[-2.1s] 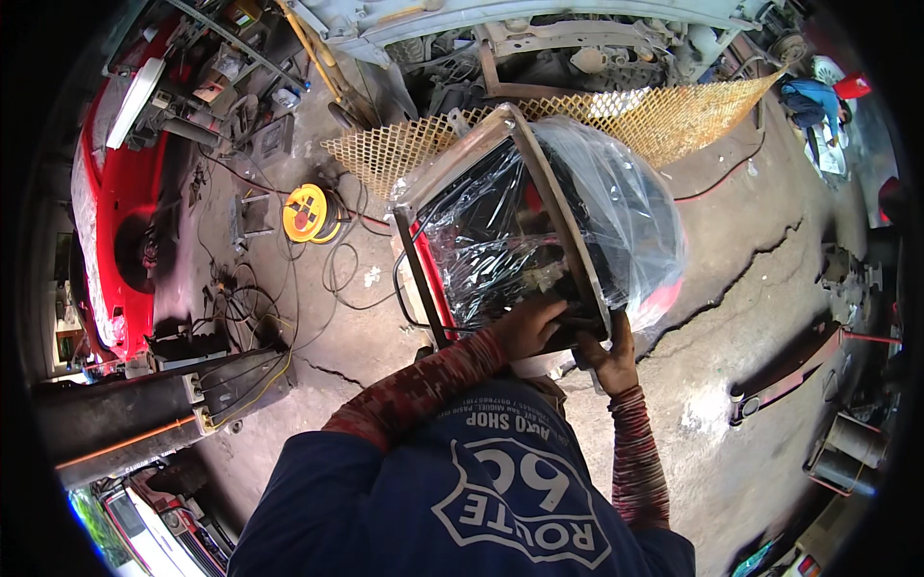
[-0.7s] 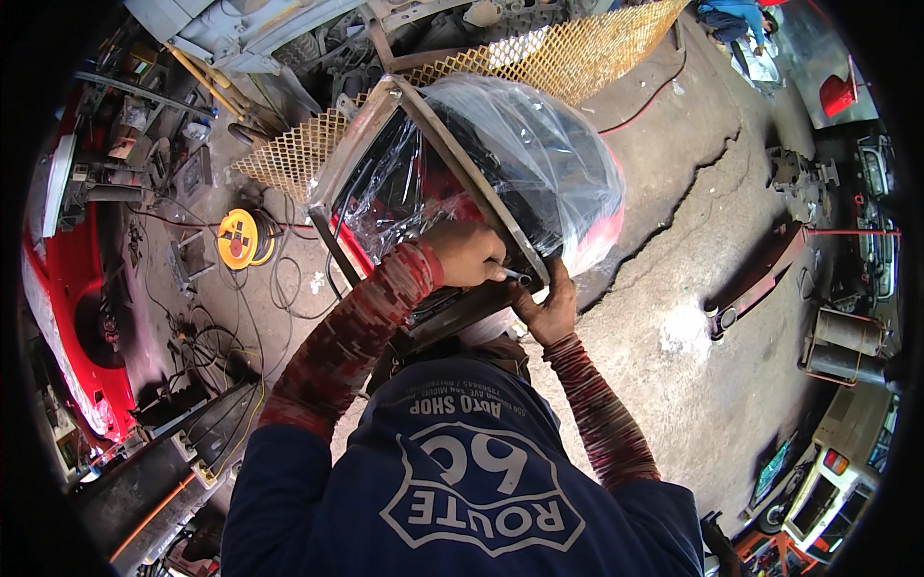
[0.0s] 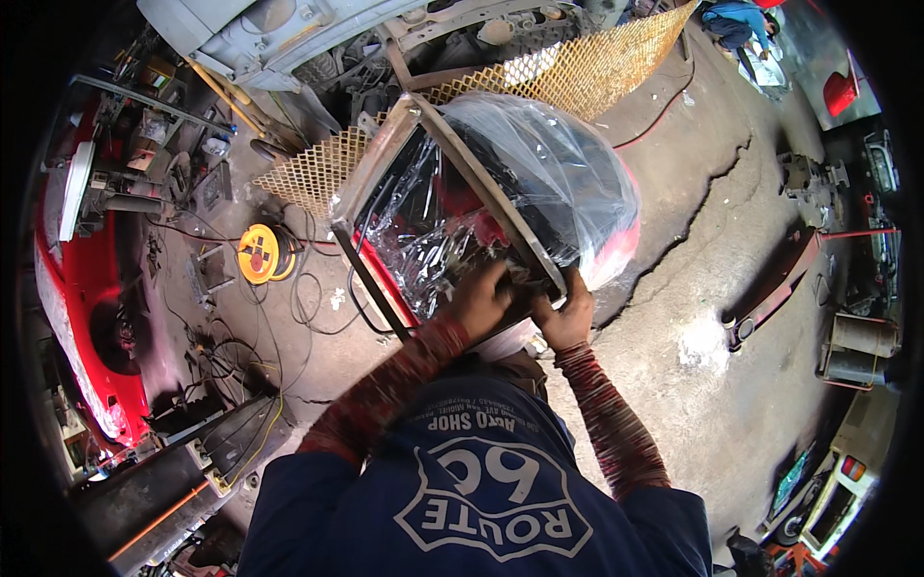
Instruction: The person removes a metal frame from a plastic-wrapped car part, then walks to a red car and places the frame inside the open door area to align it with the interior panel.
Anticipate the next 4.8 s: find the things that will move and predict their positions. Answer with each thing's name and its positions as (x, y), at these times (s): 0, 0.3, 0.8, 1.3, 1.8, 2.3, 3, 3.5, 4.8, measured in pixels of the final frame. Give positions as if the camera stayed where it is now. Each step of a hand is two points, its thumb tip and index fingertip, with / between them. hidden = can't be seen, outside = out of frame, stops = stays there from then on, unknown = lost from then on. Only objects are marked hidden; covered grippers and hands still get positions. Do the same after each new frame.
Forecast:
small silver wrench: (528, 281) (527, 280) (526, 277) (535, 274) (516, 291) (525, 262) (518, 274) (517, 287) (534, 268)
left hand: (518, 288)/(512, 273) (521, 303)/(523, 285) (526, 274)/(521, 265) (525, 264)/(518, 255) (516, 296)/(516, 299) (525, 262)/(513, 255) (519, 281)/(510, 281) (515, 300)/(522, 292) (537, 276)/(535, 273)
right hand: (536, 293)/(555, 274) (539, 291)/(558, 277) (535, 292)/(556, 272) (537, 291)/(555, 279) (538, 292)/(558, 282) (539, 291)/(557, 276) (537, 286)/(555, 275) (538, 281)/(555, 276) (565, 272)/(559, 276)

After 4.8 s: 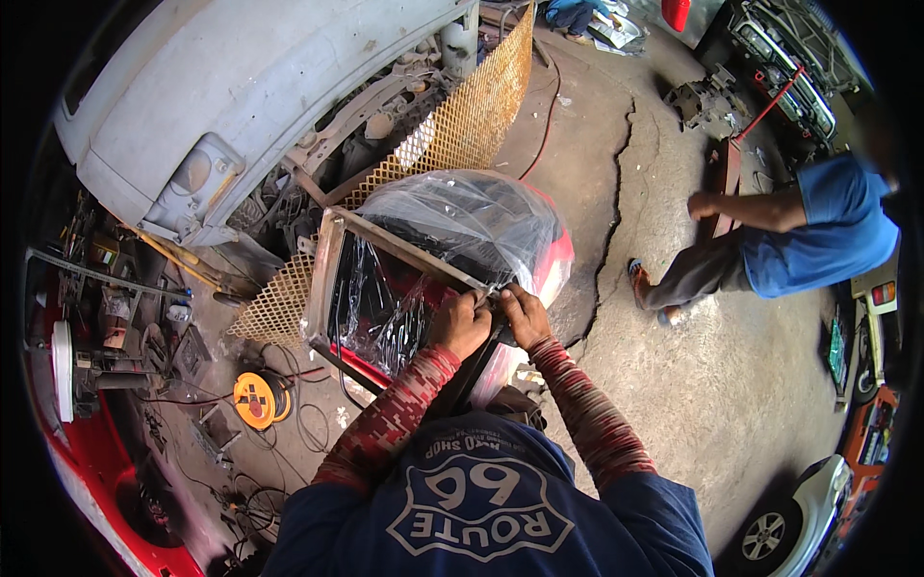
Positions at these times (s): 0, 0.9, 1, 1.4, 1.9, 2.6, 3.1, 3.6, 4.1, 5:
right hand: (506, 293)/(505, 300) (511, 292)/(506, 295) (511, 292)/(506, 294) (506, 292)/(499, 296) (503, 299)/(506, 301) (496, 297)/(500, 305) (495, 296)/(503, 299) (494, 300)/(506, 304) (501, 313)/(502, 305) (495, 300)/(503, 301)

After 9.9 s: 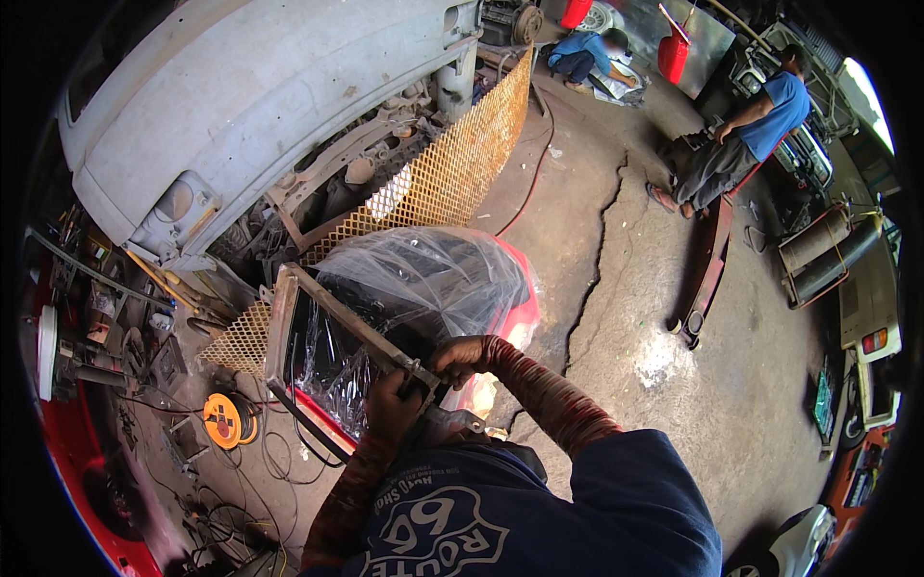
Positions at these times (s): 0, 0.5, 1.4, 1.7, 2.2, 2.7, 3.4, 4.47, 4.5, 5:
small silver wrench: (410, 376) (422, 384) (414, 375) (412, 374) (353, 390) (319, 448) outside outside outside outside
small metal bolt with nut: hidden hidden hidden hidden (399, 387) (353, 441) outside outside outside outside
left hand: (419, 388)/(410, 390) (417, 393)/(414, 383) (422, 388)/(413, 379) (422, 389)/(412, 384) (385, 407)/(378, 401) (350, 456)/(344, 448) outside outside outside outside
right hand: (433, 369)/(433, 375) (436, 371)/(434, 374) (441, 362)/(435, 368) (451, 353)/(441, 358) (406, 376)/(397, 373) (359, 434)/(352, 433) outside/(345, 571) outside stops

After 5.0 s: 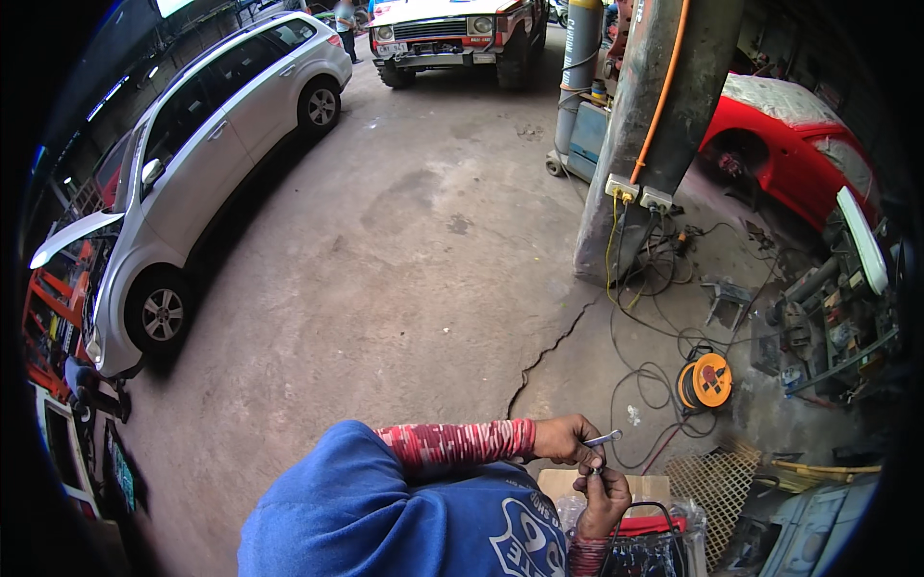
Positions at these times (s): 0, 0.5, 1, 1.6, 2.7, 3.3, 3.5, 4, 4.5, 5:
small silver wrench: (601, 440) (597, 426) (596, 424) (598, 419) (591, 430) (572, 457) (574, 443) (605, 355) (631, 369) (623, 403)
small metal bolt with nut: (596, 467) (592, 463) (591, 451) (589, 439) (584, 458) (572, 476) (571, 469) (605, 395) (624, 393) hidden
left hand: (599, 465)/(594, 468) (597, 456)/(588, 457) (589, 442)/(582, 436) (588, 435)/(597, 431) (592, 456)/(586, 451) (567, 474)/(576, 469) (569, 466)/(574, 457) (604, 374)/(599, 374) (621, 387)/(624, 389) (616, 409)/(614, 407)
right hand: (595, 472)/(597, 471) (593, 467)/(597, 467) (589, 458)/(596, 459) (594, 446)/(587, 447) (593, 465)/(580, 463) (577, 484)/(562, 482) (574, 475)/(565, 475) (606, 398)/(599, 395) (618, 400)/(604, 397) (635, 490)/(621, 484)

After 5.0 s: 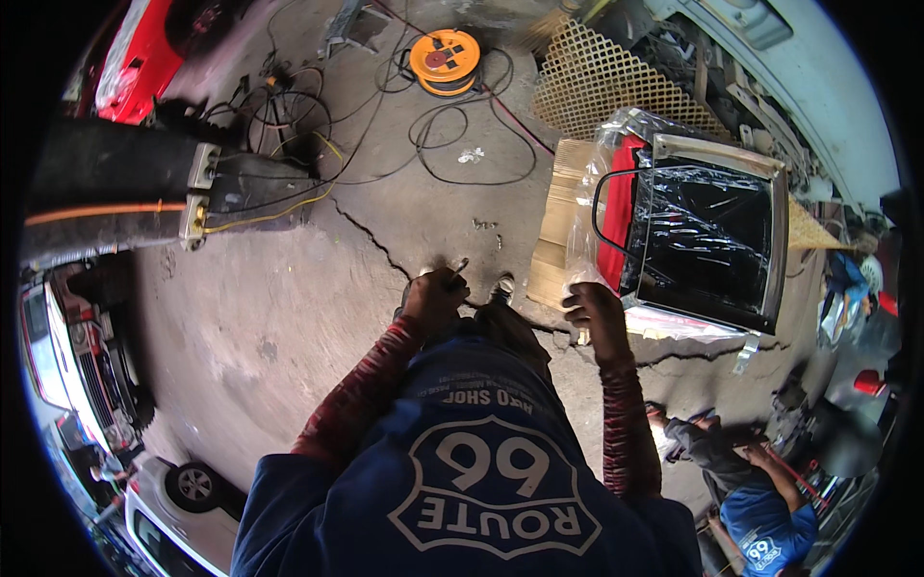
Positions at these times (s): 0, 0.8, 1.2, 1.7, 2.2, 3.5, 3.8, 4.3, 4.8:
small silver wrench: (456, 273) (324, 241) (365, 204) (482, 136) (609, 86) (641, 233) (643, 226) (745, 173) (745, 179)
left hand: (465, 288)/(460, 284) (323, 248)/(322, 256) (362, 205)/(362, 209) (407, 143)/(407, 143) (599, 82)/(596, 85) (752, 139)/(742, 148) (778, 148)/(771, 155) (774, 200)/(759, 195) (767, 200)/(753, 189)
right hand: (585, 286)/(571, 291) (493, 398)/(488, 403) (524, 313)/(519, 316) (587, 264)/(577, 263) (650, 236)/(638, 243) (657, 240)/(658, 234) (659, 236)/(658, 230) (740, 169)/(733, 171) (744, 177)/(739, 183)

